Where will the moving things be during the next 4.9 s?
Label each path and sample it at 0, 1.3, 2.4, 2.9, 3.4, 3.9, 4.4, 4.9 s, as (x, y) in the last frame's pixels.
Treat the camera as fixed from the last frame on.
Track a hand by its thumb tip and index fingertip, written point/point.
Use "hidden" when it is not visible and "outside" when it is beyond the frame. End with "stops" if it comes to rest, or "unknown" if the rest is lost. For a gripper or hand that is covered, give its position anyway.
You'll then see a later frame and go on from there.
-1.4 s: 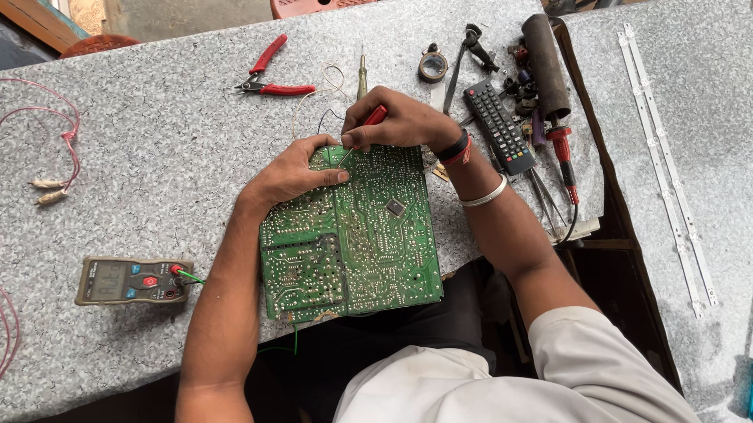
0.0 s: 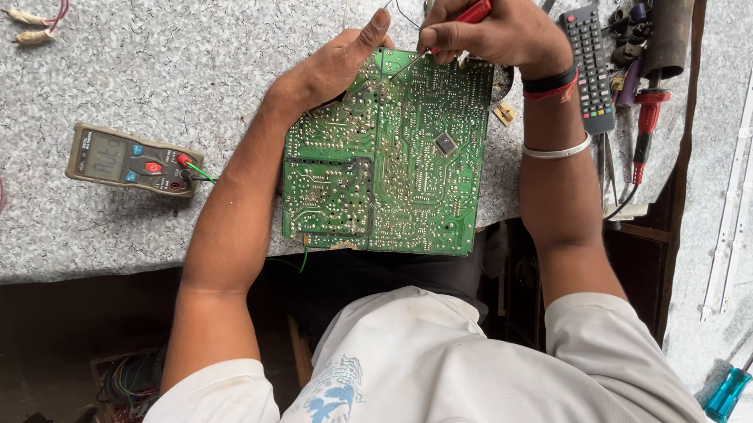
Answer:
red-handled screwdriver: (445, 31) (406, 24) (384, 37) (386, 31) (391, 28) (401, 28) (430, 31) (440, 39)
left hand: (379, 25)/(390, 70) (364, 22)/(392, 67) (360, 25)/(398, 29) (360, 26)/(398, 31) (360, 25)/(391, 12) (360, 22)/(393, 51) (367, 19)/(387, 77) (368, 24)/(387, 78)
right hand: (426, 40)/(434, 43) (430, 13)/(416, 22) (399, 28)/(388, 29) (395, 32)/(387, 28) (394, 35)/(390, 29) (408, 39)/(410, 29) (423, 34)/(427, 35) unknown

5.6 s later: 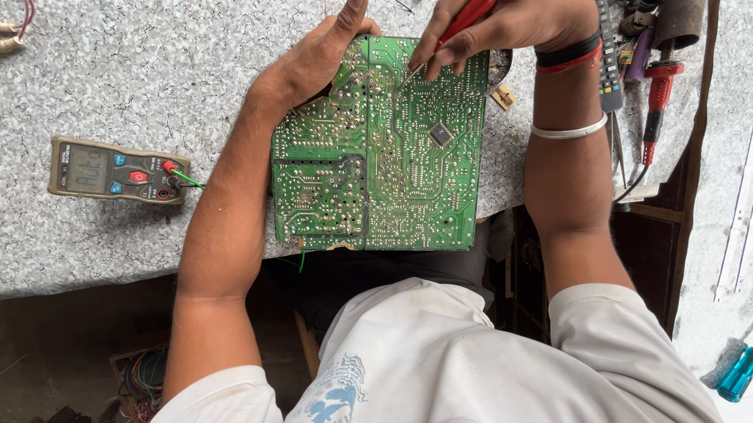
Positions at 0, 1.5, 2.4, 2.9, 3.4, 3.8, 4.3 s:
right hand: (440, 58)/(422, 55) (443, 70)/(425, 61) stops

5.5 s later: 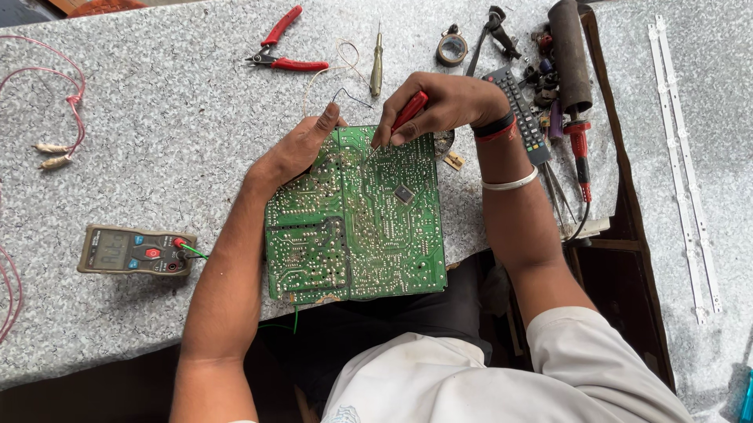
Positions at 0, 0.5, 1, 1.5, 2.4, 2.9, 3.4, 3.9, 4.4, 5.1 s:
left hand: (332, 108)/(347, 146) (337, 109)/(345, 153) (337, 111)/(345, 155) (329, 111)/(347, 142) (360, 140)/(350, 147) (360, 151)/(351, 151) (360, 158)/(353, 150) stops

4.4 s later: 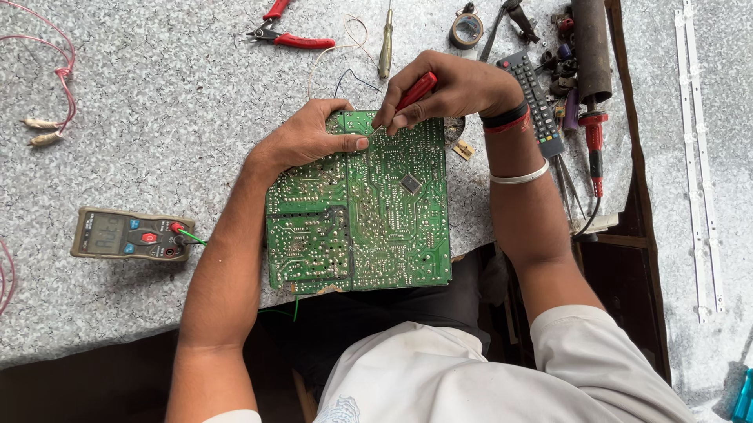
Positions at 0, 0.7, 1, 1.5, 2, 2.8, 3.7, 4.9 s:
red-handled screwdriver: (401, 102) (396, 106) (395, 109) (389, 104) (387, 103) (389, 103) (390, 103) (385, 75)
left hand: (367, 148)/(359, 131) (367, 150)/(361, 133) (356, 111)/(352, 132) (327, 97)/(344, 96) (328, 92)/(351, 127) (328, 87)/(349, 136) (331, 89)/(351, 133) (329, 94)/(360, 114)
right hand: (395, 129)/(383, 124) (394, 131)/(381, 125) (392, 130)/(380, 125) (386, 122)/(379, 118) (384, 121)/(379, 116) (387, 124)/(376, 119) (387, 127)/(375, 120) (380, 89)/(377, 88)

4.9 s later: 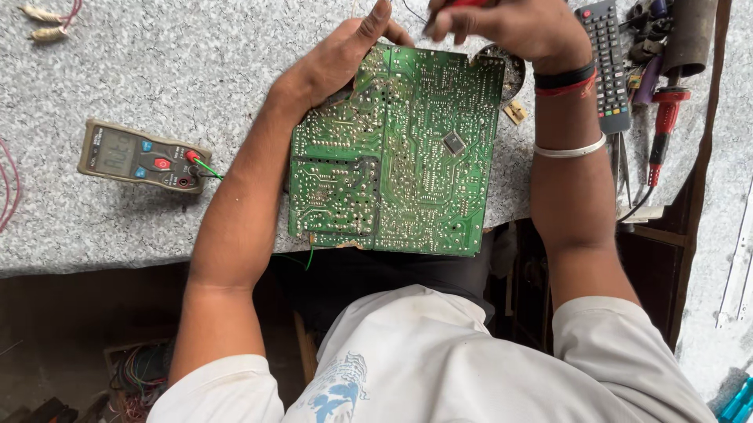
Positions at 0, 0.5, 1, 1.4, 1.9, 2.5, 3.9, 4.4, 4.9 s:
red-handled screwdriver: (449, 6) (434, 21) (421, 34) (416, 38) (421, 33) (418, 34) (422, 24) (421, 25) (427, 19)
left hand: (380, 21)/(405, 54) (395, 84)/(407, 63) (384, 87)/(398, 65) (386, 88)/(403, 63) (385, 86)/(402, 65) (386, 88)/(404, 66) (380, 86)/(402, 69) (381, 84)/(402, 65) (390, 85)/(407, 65)

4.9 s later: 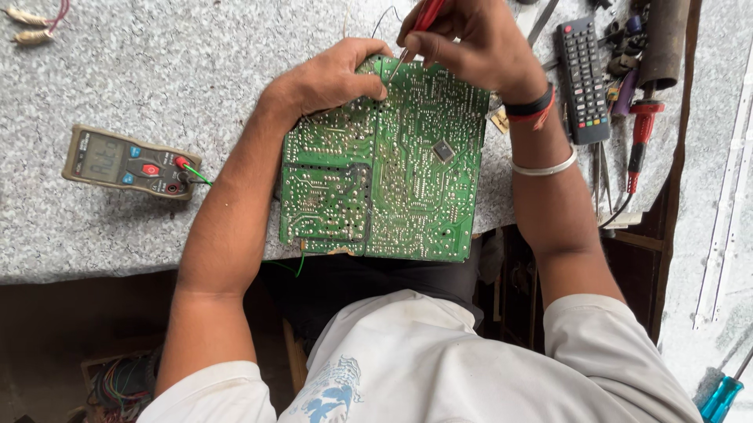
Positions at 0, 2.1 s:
left hand: (380, 94)/(397, 75) (386, 48)/(370, 73)

